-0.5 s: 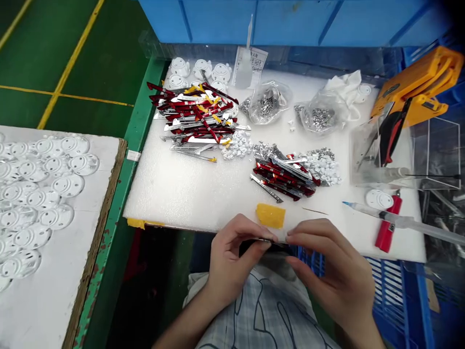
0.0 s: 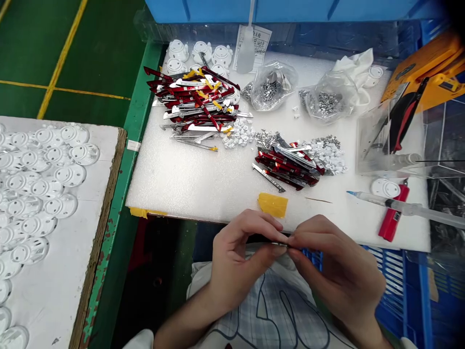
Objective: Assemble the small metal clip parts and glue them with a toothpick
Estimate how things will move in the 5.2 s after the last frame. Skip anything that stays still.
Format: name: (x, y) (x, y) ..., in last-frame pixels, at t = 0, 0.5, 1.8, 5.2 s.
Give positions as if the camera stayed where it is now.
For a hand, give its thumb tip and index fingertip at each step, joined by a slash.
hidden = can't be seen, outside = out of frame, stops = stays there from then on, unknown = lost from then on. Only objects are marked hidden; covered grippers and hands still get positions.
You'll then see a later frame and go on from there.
left hand: (296, 246)/(290, 248) (296, 247)/(292, 251) (292, 244)/(287, 250) (191, 142)/(198, 141)
right hand: (287, 246)/(286, 249) (290, 248)/(287, 251) (311, 263)/(292, 247) unknown

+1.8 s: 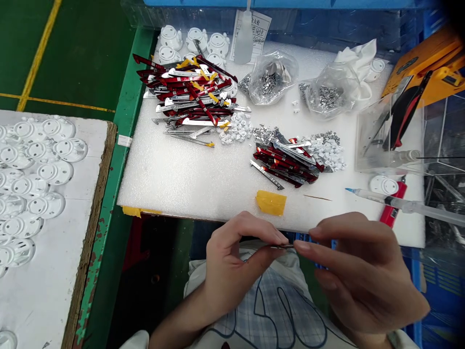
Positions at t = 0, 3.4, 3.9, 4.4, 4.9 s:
silver clip strip: hidden hidden (193, 140) (192, 151) (224, 202)
left hand: (292, 244)/(286, 250) (186, 137)/(193, 136) (162, 126)/(174, 128) (158, 160)/(167, 160) (232, 196)/(229, 198)

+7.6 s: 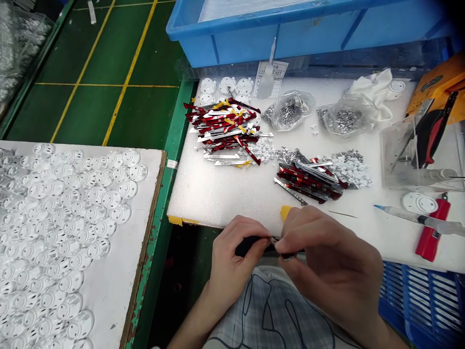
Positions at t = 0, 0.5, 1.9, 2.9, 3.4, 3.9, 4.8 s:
dark red clip piece: hidden hidden (224, 239) (245, 180) (236, 204) (250, 212) (272, 214)
silver clip strip: (274, 240) (277, 242) hidden (206, 192) (199, 219) (202, 219) (203, 210)
left hand: (267, 236)/(271, 244) (274, 240)/(277, 253) (245, 237)/(257, 260) (228, 186)/(233, 181) (245, 203)/(249, 195) (244, 207)/(249, 208) (228, 196)/(239, 195)
right hand: (271, 251)/(273, 256) (275, 250)/(277, 262) (231, 230)/(219, 234) (246, 175)/(244, 181) (248, 197)/(237, 204) (253, 207)/(249, 214) (275, 210)/(272, 215)

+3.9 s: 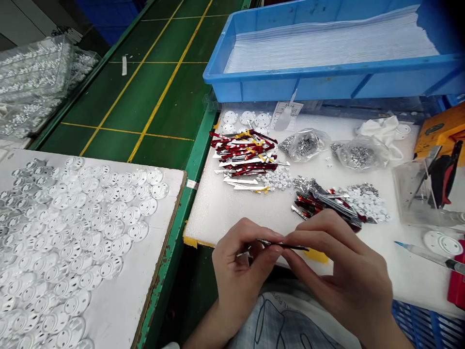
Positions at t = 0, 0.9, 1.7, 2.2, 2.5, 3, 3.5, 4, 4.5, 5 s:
dark red clip piece: (285, 245) (305, 249) hidden hidden (339, 262) (342, 271) (348, 270) (344, 279) (334, 286) (333, 286)
silver clip strip: (245, 251) (245, 241) (279, 57) (361, 14) hidden hidden hidden hidden hidden hidden
left hand: (281, 240)/(283, 241) (263, 228)/(269, 225) (292, 53)/(287, 49) (343, 70)/(336, 73) (318, 258)/(329, 257) (343, 268)/(348, 268) (318, 255)/(319, 257) (311, 265)/(321, 268) (359, 289)/(353, 290) (358, 293)/(354, 295)
right hand: (286, 239)/(283, 247) (306, 244)/(306, 250) unknown

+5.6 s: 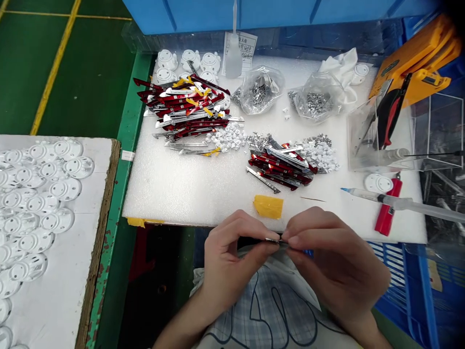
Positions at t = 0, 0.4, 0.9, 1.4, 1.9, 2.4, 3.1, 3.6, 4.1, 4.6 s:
wooden toothpick: (312, 199) (312, 199) (312, 199) (312, 199) (312, 199) (312, 199) (312, 199) (312, 199) (309, 194) (324, 197)
dark red clip piece: (276, 242) (274, 243) (276, 247) (280, 251) (279, 249) (287, 255) (288, 258) (262, 215) (256, 220) (257, 220)
left hand: (290, 245)/(283, 246) (292, 248)/(283, 249) (296, 251)/(286, 255) (295, 253)/(287, 258) (286, 248)/(287, 258) (299, 253)/(292, 259) (299, 259)/(302, 259) (252, 208)/(256, 211) (260, 217)/(262, 223) (262, 217)/(264, 222)
right hand: (281, 245)/(284, 245) (284, 244)/(279, 257) (289, 253)/(278, 260) (287, 249)/(290, 259) (285, 247)/(288, 266) (320, 252)/(330, 273) (293, 258)/(291, 263) (389, 227)/(371, 242) (314, 194)/(309, 197) (335, 194)/(330, 199)

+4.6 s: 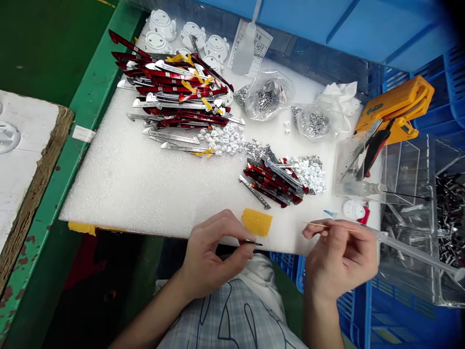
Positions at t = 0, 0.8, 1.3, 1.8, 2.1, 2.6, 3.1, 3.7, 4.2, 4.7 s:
wooden toothpick: (322, 225) (278, 225) (278, 225) (301, 224) (291, 229) (282, 230) (283, 230) (292, 222) (275, 224) (282, 232)
dark red clip piece: (249, 242) (252, 238) (253, 238) stops
right hand: (329, 220)/(321, 223) (274, 222)/(272, 224) (276, 223)/(275, 226) (306, 219)/(296, 223) (300, 225)/(290, 227) (294, 227)/(289, 228) (292, 228)/(288, 229) (293, 221)/(288, 223) (276, 224)/(272, 226) (293, 231)/(288, 231)

